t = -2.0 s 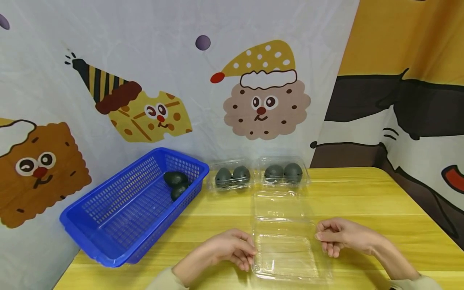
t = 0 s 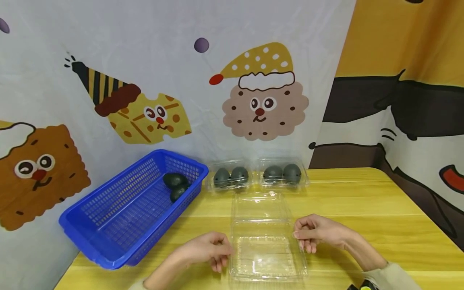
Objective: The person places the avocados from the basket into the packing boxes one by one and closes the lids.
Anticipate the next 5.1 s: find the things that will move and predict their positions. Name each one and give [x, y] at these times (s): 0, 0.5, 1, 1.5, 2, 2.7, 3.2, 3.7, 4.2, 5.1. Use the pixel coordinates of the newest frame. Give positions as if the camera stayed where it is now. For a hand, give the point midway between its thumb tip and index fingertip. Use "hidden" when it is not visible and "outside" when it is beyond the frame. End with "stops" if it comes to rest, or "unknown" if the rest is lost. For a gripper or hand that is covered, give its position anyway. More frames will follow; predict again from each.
left hand: [232, 255] [228, 233] [218, 210] [210, 195] [195, 178] [181, 170] [179, 176] [182, 178] [185, 184] [183, 193]

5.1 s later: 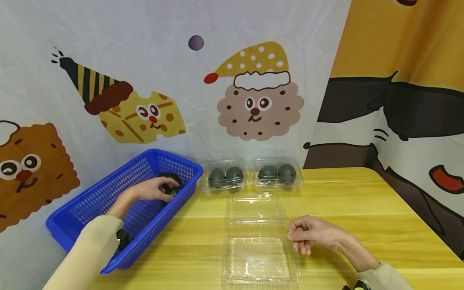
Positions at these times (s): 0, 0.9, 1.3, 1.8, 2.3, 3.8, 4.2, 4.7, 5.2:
dark green avocado: [169, 194] [166, 197] [166, 197] [164, 195] [165, 186] [188, 178] [192, 179] [203, 188] [216, 203]
left hand: [177, 193] [172, 201] [171, 201] [168, 196] [170, 187] [191, 181] [197, 181] [207, 190] [222, 206]

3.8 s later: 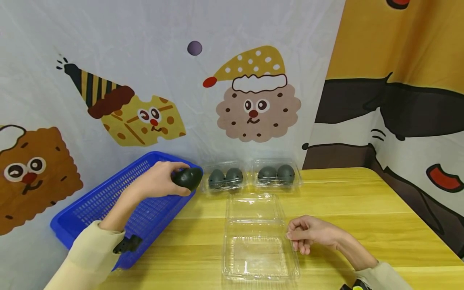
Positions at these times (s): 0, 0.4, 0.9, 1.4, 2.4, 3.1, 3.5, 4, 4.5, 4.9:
dark green avocado: [187, 178] [191, 179] [201, 188] [215, 202] [237, 227] [248, 243] [253, 250] [259, 251] [269, 253] [273, 252]
left hand: [191, 182] [197, 182] [206, 190] [220, 206] [243, 233] [254, 249] [258, 257] [264, 256] [272, 255] [272, 256]

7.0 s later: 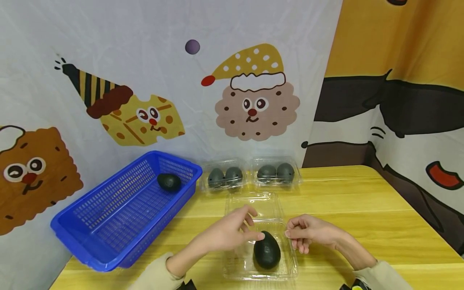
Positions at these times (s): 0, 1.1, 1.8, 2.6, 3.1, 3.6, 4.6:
left hand: [263, 229] [247, 206] [230, 198] [202, 173] [186, 163] [176, 156] [168, 170]

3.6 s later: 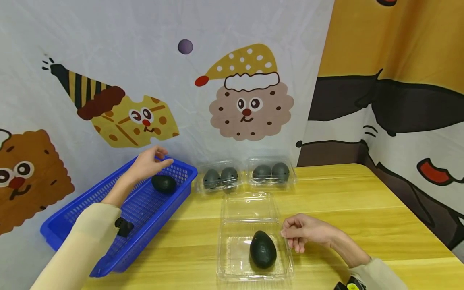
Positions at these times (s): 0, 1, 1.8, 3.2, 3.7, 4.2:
left hand: [170, 158] [163, 171] [164, 185] [167, 187] [167, 180] [167, 174]

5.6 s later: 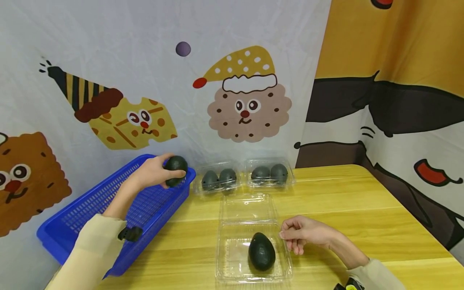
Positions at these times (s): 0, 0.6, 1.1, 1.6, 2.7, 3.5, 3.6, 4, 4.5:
dark green avocado: [175, 171] [184, 176] [193, 185] [204, 195] [227, 227] [237, 241] [239, 242] [242, 247] [243, 249]
left hand: [182, 165] [189, 169] [200, 177] [212, 187] [236, 221] [247, 235] [248, 236] [251, 243] [252, 248]

